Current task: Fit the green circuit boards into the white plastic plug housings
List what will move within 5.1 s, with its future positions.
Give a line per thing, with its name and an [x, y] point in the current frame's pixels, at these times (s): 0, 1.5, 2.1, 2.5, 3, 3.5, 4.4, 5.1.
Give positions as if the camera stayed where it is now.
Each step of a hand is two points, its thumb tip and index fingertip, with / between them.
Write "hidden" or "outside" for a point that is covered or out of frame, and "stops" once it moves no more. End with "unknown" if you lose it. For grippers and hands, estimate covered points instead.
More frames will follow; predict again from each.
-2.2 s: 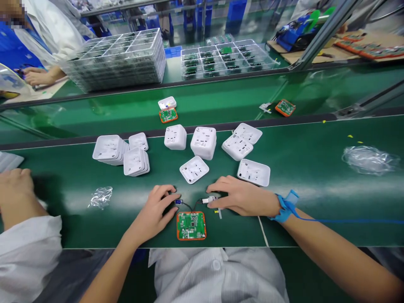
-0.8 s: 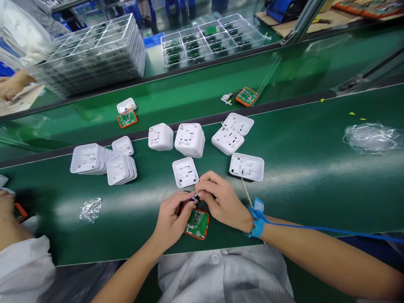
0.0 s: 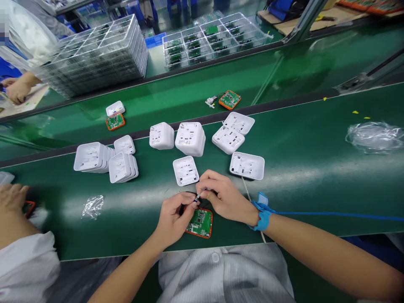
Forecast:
green circuit board in orange frame: [200, 223] [224, 208] [201, 206] [205, 189] [208, 170] [216, 171] [205, 173] [202, 188]
white plastic plug housing: [186, 170] [191, 178] [190, 193] [192, 190] [195, 189] [195, 189] [193, 187] [192, 193]
left hand: [195, 203]/[195, 207] [189, 177]/[182, 172] [191, 189]/[197, 175] [190, 180]/[198, 172] [204, 209]/[198, 172] [201, 204]/[197, 171] [196, 203]/[195, 168] [193, 206]/[199, 173]
right hand: [205, 189]/[201, 198] [218, 183]/[209, 187] [200, 184]/[196, 187] [197, 184]/[196, 185] [199, 190]/[194, 189] [197, 186]/[197, 192] [208, 186]/[201, 187] [201, 195]/[195, 175]

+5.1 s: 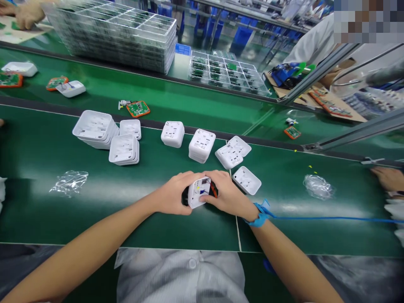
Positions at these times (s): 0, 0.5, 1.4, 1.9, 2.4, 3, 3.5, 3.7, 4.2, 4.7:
green circuit board in orange frame: [213, 189] [257, 157] [191, 103] stops
white plastic plug housing: [199, 192] [246, 132] [225, 96] stops
green circuit board in orange frame: [292, 132] [292, 132] [274, 121] [281, 149] [217, 206] [206, 200] [213, 189] [211, 191] [212, 196] [209, 201]
left hand: [191, 206]/[208, 176] [198, 206]/[205, 171] [192, 177]/[201, 174] [199, 199]/[217, 201] [201, 186]/[207, 184] [205, 187]/[208, 183] [205, 188]/[200, 182] [203, 187]/[204, 183] [204, 187]/[206, 185] [202, 188]/[206, 187]
right hand: [201, 197]/[200, 177] [241, 138]/[243, 133] [266, 126]/[276, 122] [254, 160]/[278, 133] [208, 213]/[224, 189] [206, 178]/[210, 170] [219, 176]/[214, 169] [218, 182]/[211, 175] [223, 190]/[218, 183] [234, 190]/[222, 186]

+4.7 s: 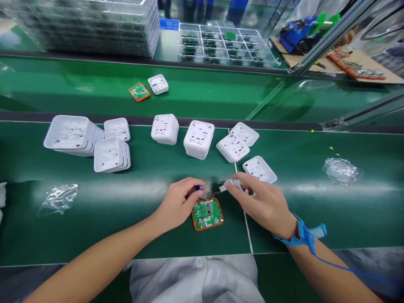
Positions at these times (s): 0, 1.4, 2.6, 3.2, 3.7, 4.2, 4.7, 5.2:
green circuit board in orange frame: [207, 214] [209, 212] [213, 211] [215, 215] [233, 228] [245, 224] [212, 209] [211, 202]
white plastic plug housing: [233, 147] [233, 147] [233, 147] [233, 147] [215, 161] [193, 179] [190, 186] [195, 190]
left hand: [202, 191]/[206, 189] [210, 187]/[208, 186] [206, 183]/[210, 193] [210, 182]/[215, 192] [250, 148]/[252, 153] [198, 189]/[198, 159] [178, 167]/[188, 168] [194, 180]/[194, 175]
right hand: [239, 190]/[225, 186] [216, 179]/[213, 178] [217, 183]/[217, 191] [229, 184]/[228, 190] [230, 191]/[237, 185] [238, 200]/[221, 196] [207, 187]/[197, 185] [205, 180]/[198, 181]

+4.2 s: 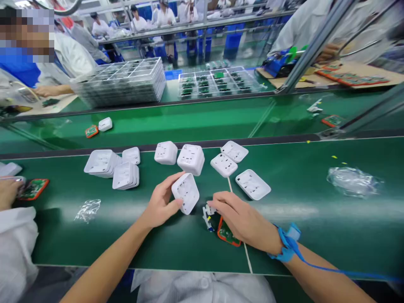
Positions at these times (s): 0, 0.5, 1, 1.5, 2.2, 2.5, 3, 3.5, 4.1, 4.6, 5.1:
green circuit board in orange frame: [229, 232] [192, 215] [196, 210] [207, 202] [220, 193] [220, 194] [207, 187] [203, 193] [197, 203] [200, 196] [196, 176]
white plastic plug housing: [186, 193] [181, 198] [183, 199] [188, 197] [189, 196] [187, 198] [189, 196] [188, 198] [172, 199] [171, 189] [196, 143]
left hand: [184, 199]/[185, 175] [172, 182]/[182, 184] [187, 194]/[188, 190] [195, 221]/[190, 188] [194, 218]/[189, 194] [194, 219]/[189, 195] [192, 219]/[188, 193] [190, 220]/[189, 196] [184, 219]/[184, 192] [188, 213]/[183, 179] [188, 202]/[191, 191]
right hand: [222, 210]/[207, 206] [195, 198]/[185, 197] [194, 193]/[189, 194] [194, 201]/[193, 198] [195, 198]/[195, 206] [194, 200]/[193, 208] [203, 204]/[202, 205] [204, 201]/[204, 204] [207, 224]/[194, 183] [208, 211]/[198, 176] unknown

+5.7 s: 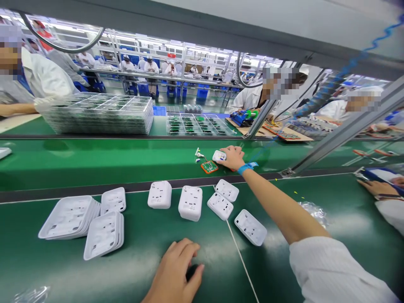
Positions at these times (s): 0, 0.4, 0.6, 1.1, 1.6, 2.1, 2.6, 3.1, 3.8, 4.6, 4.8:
green circuit board in orange frame: [233, 205] [235, 177] stops
white plastic plug housing: [220, 157] [118, 181] stops
green circuit board in orange frame: [210, 167] [203, 170] [202, 171] hidden outside outside outside outside outside outside outside
left hand: [197, 266]/[202, 256] [196, 265]/[200, 262] [195, 265]/[200, 263] [167, 287]/[183, 238] [202, 280]/[210, 284] [199, 267]/[193, 251] [200, 261]/[197, 253] [199, 264]/[204, 259] [200, 265]/[201, 267] [201, 266]/[202, 270] [202, 267]/[203, 271]
right hand: [216, 161]/[221, 152] [196, 172]/[204, 164] [195, 168]/[204, 160] [197, 232]/[209, 191] outside/[207, 262] [218, 245]/[218, 230] [221, 248]/[209, 243] [216, 261]/[210, 255] [209, 263]/[205, 261] [210, 257]/[209, 263] [210, 258]/[209, 264]

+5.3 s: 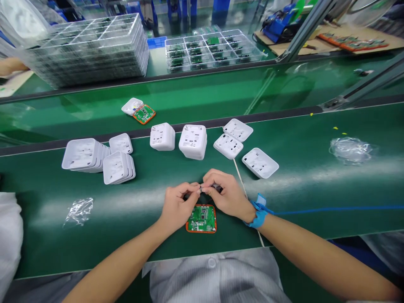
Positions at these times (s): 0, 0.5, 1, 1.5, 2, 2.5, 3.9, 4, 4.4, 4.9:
green circuit board in orange frame: [201, 219] [206, 225] [213, 226] [217, 224] [208, 213] hidden [219, 175] [219, 176] [226, 172] hidden
white plastic plug housing: [162, 135] [162, 135] [151, 143] [191, 200] [194, 197] [195, 194] [196, 191] [197, 191] [198, 193] [201, 198]
left hand: [200, 191]/[201, 193] [167, 155]/[170, 141] [156, 153]/[150, 138] [181, 175]/[185, 190] [192, 188]/[193, 184] [206, 221]/[194, 175] [204, 210]/[195, 174] [204, 210]/[195, 174] [204, 212]/[198, 176] [204, 218]/[205, 181]
right hand: [203, 185]/[205, 192] [207, 184]/[208, 188] [218, 193]/[210, 184] [206, 199]/[195, 202] [199, 188]/[194, 191] [199, 191]/[199, 195] [211, 195]/[208, 196] [210, 194]/[206, 195] [206, 190]/[207, 197] [204, 199]/[196, 181]

